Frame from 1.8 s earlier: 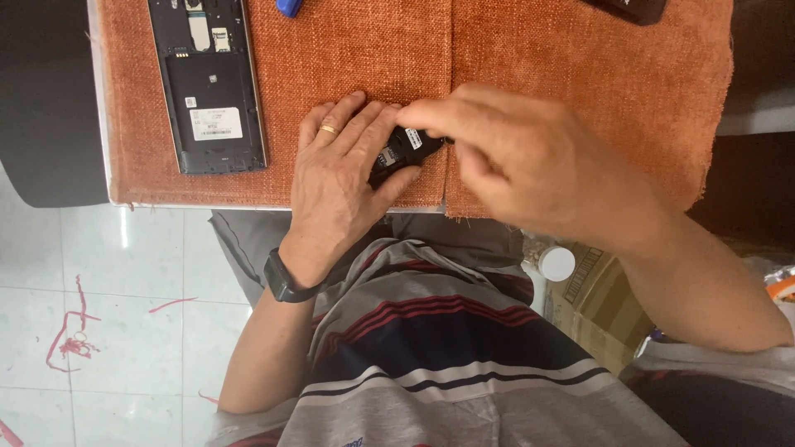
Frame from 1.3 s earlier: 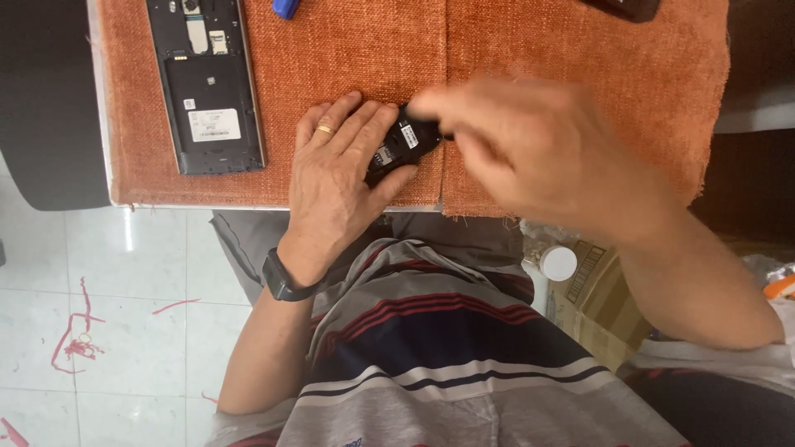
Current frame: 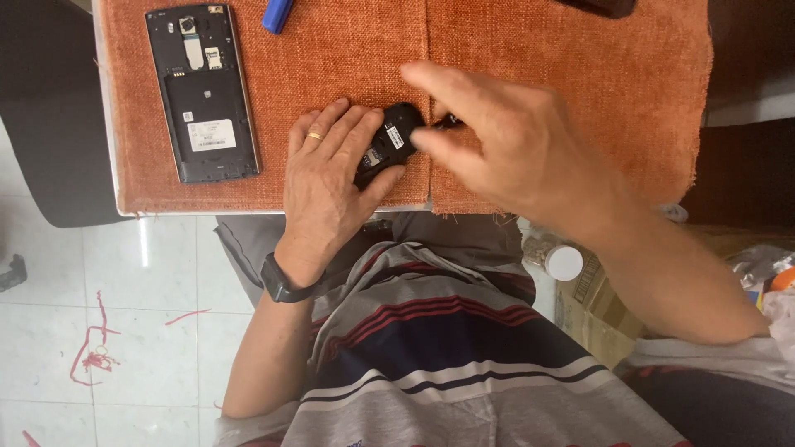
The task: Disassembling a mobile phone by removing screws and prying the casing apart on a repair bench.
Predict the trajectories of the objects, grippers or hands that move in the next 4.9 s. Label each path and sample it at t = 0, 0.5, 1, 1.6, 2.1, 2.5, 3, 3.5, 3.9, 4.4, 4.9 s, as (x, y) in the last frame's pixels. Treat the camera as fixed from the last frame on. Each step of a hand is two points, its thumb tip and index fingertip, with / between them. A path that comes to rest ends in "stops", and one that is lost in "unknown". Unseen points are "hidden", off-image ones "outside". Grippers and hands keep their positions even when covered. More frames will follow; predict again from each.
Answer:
small black feature phone: (384, 145) (392, 143) (403, 141) (452, 124) (452, 124) (418, 106) (410, 128) (398, 133) (401, 137) (404, 133) (422, 144)
dark precision screwdriver: (450, 122) (448, 125) (480, 115) (567, 93) (582, 110) (573, 107) (546, 110) (576, 123) stops
left hand: (406, 164)/(379, 112) (404, 165)/(381, 115) (413, 162)/(394, 116) (442, 66)/(439, 71) (415, 4)/(389, 34) (387, 160)/(368, 93) (411, 163)/(383, 80) (409, 178)/(394, 95) (412, 187)/(398, 101) (412, 188)/(402, 107) (417, 197)/(413, 118)
right hand: (416, 136)/(410, 73) (453, 128)/(404, 74) (473, 115)/(449, 63) (566, 85)/(603, 28) (600, 105)/(616, 71) (589, 100)/(616, 69) (554, 123)/(555, 105) (416, 156)/(436, 45) (419, 159)/(422, 55) (421, 158)/(417, 65) (432, 157)/(426, 83)

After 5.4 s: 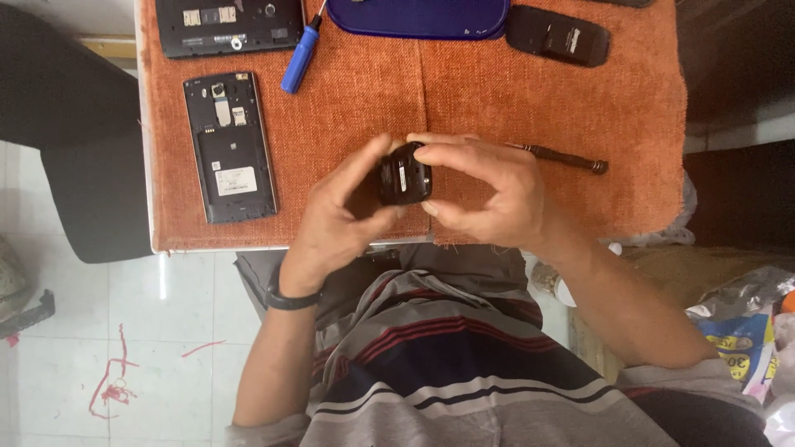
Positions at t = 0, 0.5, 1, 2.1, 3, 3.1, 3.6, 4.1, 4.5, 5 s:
small black feature phone: (404, 175) (384, 187) (369, 197) (399, 194) (409, 201) (410, 182) (374, 183) (354, 195) (352, 199) (353, 206)
left hand: (402, 213)/(387, 132) (404, 180)/(396, 130) (397, 183)/(401, 142) (386, 180)/(394, 155) (420, 175)/(410, 158) (411, 173)/(394, 127) (385, 144)/(361, 105) (371, 149)/(351, 114) (366, 147)/(348, 115) (369, 147)/(364, 115)
right hand: (432, 199)/(418, 151) (409, 210)/(411, 152) (389, 221)/(395, 162) (437, 221)/(408, 165) (438, 205)/(417, 171) (449, 196)/(427, 159) (422, 220)/(417, 198) (413, 222)/(402, 194) (411, 219)/(391, 201) (399, 221)/(388, 188)

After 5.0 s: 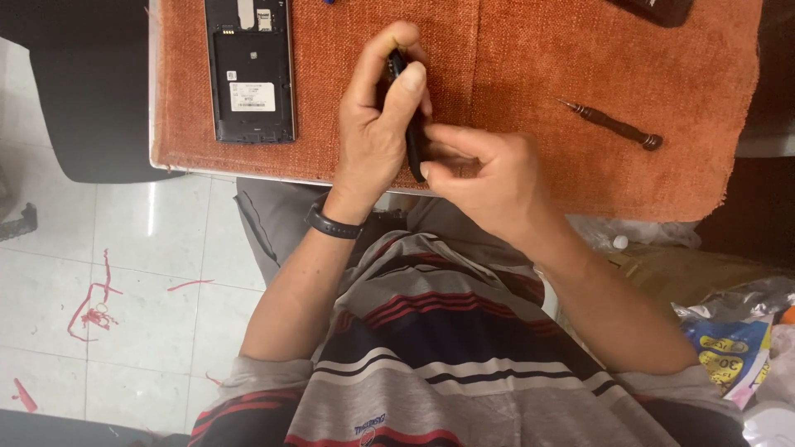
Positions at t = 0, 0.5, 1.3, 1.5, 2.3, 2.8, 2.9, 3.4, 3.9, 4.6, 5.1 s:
small black feature phone: (409, 122) (414, 121) (423, 116) (422, 113) (428, 118) (422, 113) (423, 117) (435, 112) (474, 69) (464, 91) (464, 82)
left hand: (418, 71)/(417, 32) (426, 66)/(422, 29) (442, 67)/(441, 23) (436, 58)/(438, 17) (451, 66)/(455, 23) (448, 56)/(453, 6) (452, 57)/(461, 14) (463, 53)/(469, 13) (458, 108)/(462, 40) (440, 149)/(450, 77) (439, 143)/(444, 81)
right hand: (431, 167)/(424, 128) (436, 163)/(421, 126) (441, 149)/(434, 116) (435, 163)/(441, 77) (436, 171)/(441, 61) (431, 154)/(475, 38) (430, 149)/(469, 23) (443, 137)/(462, 26) (458, 114)/outside (477, 108)/(486, 35) (492, 77)/(488, 9)

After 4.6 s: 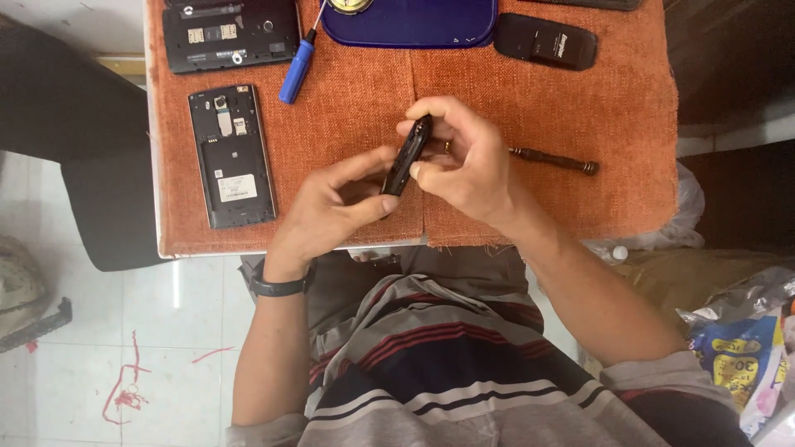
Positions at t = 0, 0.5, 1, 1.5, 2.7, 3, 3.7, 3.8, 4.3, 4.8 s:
small black feature phone: (406, 158) (406, 150) (407, 138) (408, 176) (409, 181) (410, 185) (402, 148) (389, 160) (386, 162) (383, 162)
left hand: (397, 207)/(394, 148) (397, 202)/(391, 151) (394, 180)/(376, 113) (401, 195)/(406, 126) (402, 192)/(408, 136) (401, 184)/(408, 135) (388, 169)/(355, 102) (375, 142)/(349, 116) (382, 145)/(362, 103) (378, 159)/(357, 102)
right hand: (420, 170)/(413, 113) (426, 144)/(411, 94) (430, 172)/(443, 83) (431, 210)/(414, 162) (434, 200)/(411, 160) (427, 201)/(407, 173) (444, 195)/(431, 152) (438, 200)/(427, 163) (427, 203)/(419, 184) (421, 208)/(418, 192)

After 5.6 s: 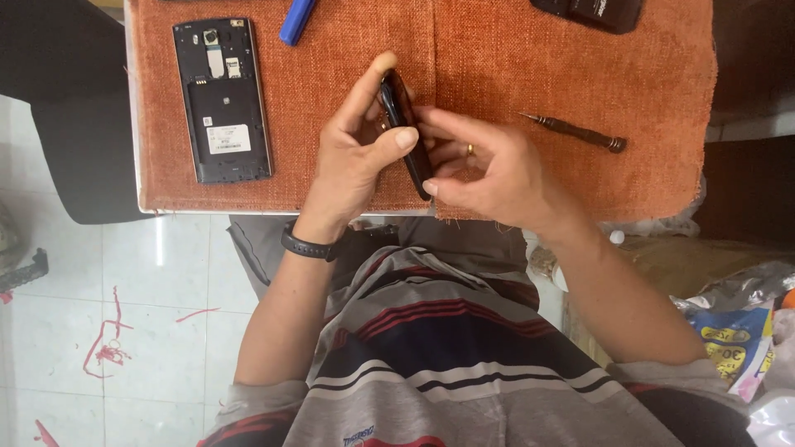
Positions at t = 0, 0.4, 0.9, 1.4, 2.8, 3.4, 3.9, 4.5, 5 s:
small black feature phone: (406, 133) (409, 132) (404, 130) (404, 131) (416, 112) (418, 116) (427, 114) (421, 116) (418, 128)
left hand: (412, 135)/(389, 58) (417, 140)/(394, 58) (416, 139)/(394, 59) (417, 141)/(397, 62) (412, 175)/(409, 73) (409, 174)/(412, 78) (421, 174)/(419, 83) (411, 168)/(411, 77) (402, 170)/(410, 87)
right hand: (428, 189)/(423, 111) (438, 189)/(413, 85) (433, 179)/(413, 74) (432, 171)/(408, 70) (430, 130)/(429, 51) (432, 123)/(433, 49) (451, 121)/(433, 52) (450, 110)/(436, 60) (443, 153)/(436, 95)

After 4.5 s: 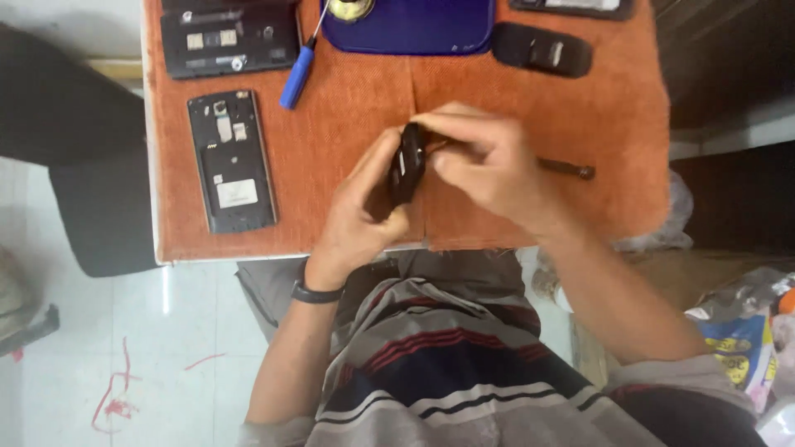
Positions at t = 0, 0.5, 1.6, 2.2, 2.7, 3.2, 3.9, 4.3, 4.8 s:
small black feature phone: (406, 164) (404, 174) (424, 169) (415, 166) (418, 175) (424, 174) (423, 175) (413, 166) (391, 157)
left hand: (402, 208)/(395, 132) (395, 210)/(395, 140) (394, 195)/(415, 145) (406, 208)/(409, 132) (407, 215)/(414, 142) (417, 216)/(422, 139) (415, 216)/(418, 139) (416, 207)/(401, 127) (376, 167)/(377, 122)
right hand: (430, 157)/(414, 119) (426, 195)/(416, 147) (459, 169)/(434, 146) (448, 167)/(421, 128) (454, 162)/(433, 127) (442, 180)/(430, 116) (440, 173)/(424, 129) (452, 145)/(430, 101) (457, 123)/(448, 89)

